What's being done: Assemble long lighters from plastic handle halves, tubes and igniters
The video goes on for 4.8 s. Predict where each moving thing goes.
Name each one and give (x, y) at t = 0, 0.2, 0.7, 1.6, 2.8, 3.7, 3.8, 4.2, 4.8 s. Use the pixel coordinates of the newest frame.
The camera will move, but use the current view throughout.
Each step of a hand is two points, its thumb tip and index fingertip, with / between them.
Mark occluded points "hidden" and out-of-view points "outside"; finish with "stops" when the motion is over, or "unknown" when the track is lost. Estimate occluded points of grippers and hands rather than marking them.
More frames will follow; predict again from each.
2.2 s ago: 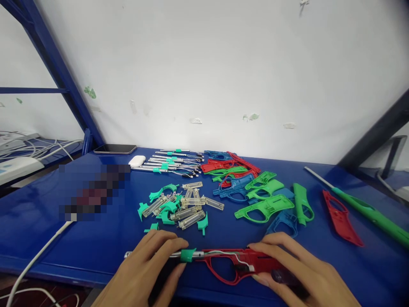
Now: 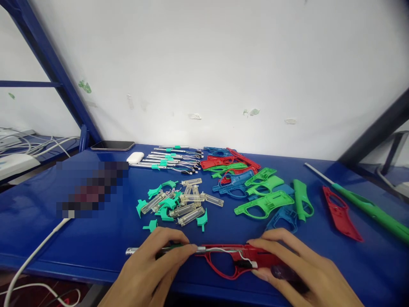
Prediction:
metal tube with green collar and wired igniter: (179, 249) (176, 250) (175, 251) (183, 252) (151, 254) (133, 255) (136, 255) (144, 255) (146, 255)
teal plastic trigger: (203, 220) (203, 220) (203, 220) (203, 220) (225, 263) (225, 253) (226, 256) (226, 258) (230, 261)
clear fuel tank with red tip: (280, 272) (280, 272) (279, 271) (280, 287) (279, 283) stops
left hand: (178, 254)/(198, 244) (178, 257)/(198, 246) (175, 256)/(198, 246) (172, 243)/(188, 234) (217, 262)/(219, 258) (200, 240)/(213, 252) (203, 242)/(212, 256) (208, 246)/(213, 259) (211, 252)/(216, 264)
right hand: (259, 266)/(250, 246) (258, 267)/(250, 248) (258, 267)/(249, 248) (253, 265)/(241, 260) (256, 262)/(244, 263) (255, 263)/(242, 264) (256, 262)/(242, 264) (257, 262)/(246, 265) (256, 261)/(247, 266)

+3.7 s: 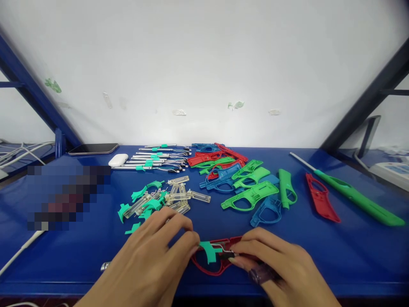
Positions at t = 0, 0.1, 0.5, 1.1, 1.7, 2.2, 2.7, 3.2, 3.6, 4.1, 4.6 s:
metal tube with green collar and wired igniter: (106, 267) (110, 266) (120, 264) (124, 263) (131, 262) (131, 258) (132, 257) (145, 255) (148, 255) (131, 257) (132, 257)
teal plastic trigger: (210, 251) (211, 253) (211, 255) (215, 258) (218, 257) (218, 256) (217, 253) (220, 254) (220, 254) (217, 252) (216, 254)
left hand: (182, 241)/(197, 251) (185, 243)/(196, 255) (190, 246)/(197, 258) (195, 251)/(201, 262) (194, 247)/(204, 260) (184, 249)/(207, 250) (183, 249)/(208, 246) (201, 266)/(222, 253) (214, 268)/(227, 249) (184, 251)/(210, 236) (190, 250)/(209, 246)
right hand: (241, 255)/(228, 259) (241, 255)/(228, 259) (241, 256)/(231, 259) (240, 254)/(232, 260) (251, 254)/(232, 260) (245, 255)/(230, 261) (247, 253)/(232, 259) (245, 256)/(231, 258) (246, 256)/(229, 258) (249, 255)/(228, 258) (250, 249)/(227, 244)

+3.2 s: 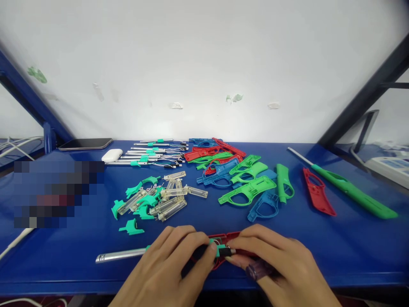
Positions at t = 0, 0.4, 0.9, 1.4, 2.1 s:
metal tube with green collar and wired igniter: (139, 252) (141, 253) (124, 255) (125, 255) (128, 251)
red handle half: (226, 242) (227, 242) (225, 245) (223, 253) (214, 260)
clear fuel tank with red tip: (257, 269) (257, 268) (256, 268) (254, 261) (232, 258)
left hand: (197, 261)/(218, 248) (210, 264)/(223, 244) (180, 247)/(206, 231) (186, 245)/(205, 242) (186, 245)/(204, 247)
right hand: (241, 250)/(227, 253) (242, 250)/(226, 253) (245, 249)/(224, 253) (246, 244)/(223, 239) (240, 241)/(223, 253)

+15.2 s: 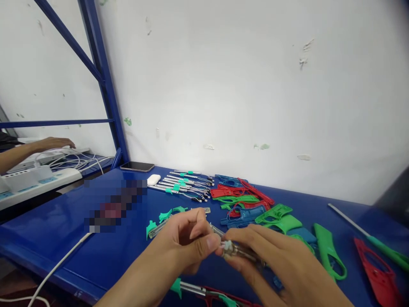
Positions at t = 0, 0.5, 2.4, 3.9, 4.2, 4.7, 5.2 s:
metal tube with green collar and wired igniter: (179, 287) (179, 287) (179, 287) (179, 280) (180, 278) (178, 281) (183, 279)
clear fuel tank: (239, 251) (283, 255) (271, 298) (261, 296) (263, 296) stops
left hand: (222, 230)/(188, 239) (240, 272)/(247, 284) (236, 287)/(246, 295) (233, 289)/outside (239, 286)/(247, 304) (233, 290)/outside outside/(249, 291)
right hand: (235, 246)/(223, 248) (263, 258)/(265, 267) (258, 296)/(256, 298) (254, 299)/(249, 298) (259, 296)/(251, 295) (257, 297)/(249, 296) (263, 297)/(252, 293)

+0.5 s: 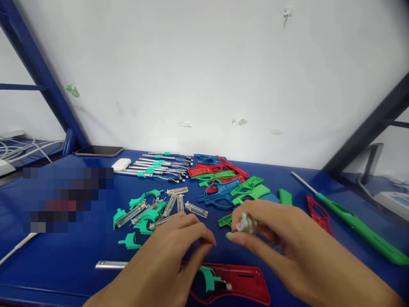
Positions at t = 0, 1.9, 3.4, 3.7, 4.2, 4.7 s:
metal tube with green collar and wired igniter: (120, 265) (120, 265) (144, 270) (144, 268) (143, 271) (147, 269)
clear fuel tank: (251, 224) (239, 260) (230, 261) stops
left hand: (211, 245)/(218, 255) (207, 260)/(217, 263) (203, 263)/(211, 276) (209, 259)/(217, 271) (204, 264)/(213, 276) (221, 282)/(220, 260)
right hand: (232, 230)/(234, 237) (228, 261)/(226, 263) (223, 267)/(220, 264) (228, 263)/(222, 261) (226, 264)/(220, 262) (231, 263)/(222, 259)

